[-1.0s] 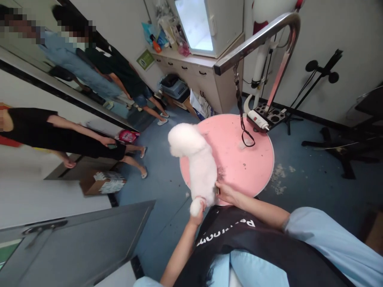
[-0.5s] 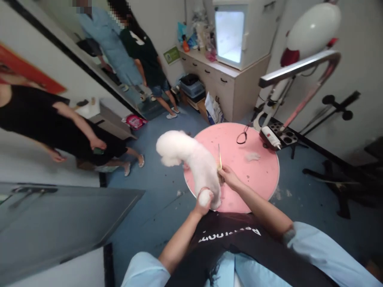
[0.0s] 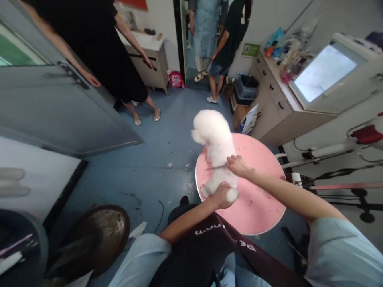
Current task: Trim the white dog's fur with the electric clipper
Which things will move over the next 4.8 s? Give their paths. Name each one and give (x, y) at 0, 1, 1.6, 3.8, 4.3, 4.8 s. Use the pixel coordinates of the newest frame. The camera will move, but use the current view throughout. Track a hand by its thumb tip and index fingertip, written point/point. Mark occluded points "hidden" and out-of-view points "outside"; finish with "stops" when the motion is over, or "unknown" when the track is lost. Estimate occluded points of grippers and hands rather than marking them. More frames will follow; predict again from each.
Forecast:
white fluffy dog: (221, 155) (211, 148) (220, 138) hidden (218, 139) (216, 146)
metal grooming comb: (220, 167) (236, 173) (230, 188) (228, 192) stops
black and white electric clipper: hidden hidden hidden hidden (245, 137) (228, 130)
right hand: (232, 161)/(232, 164) (234, 185)/(230, 183) (222, 187)/(220, 187) unknown

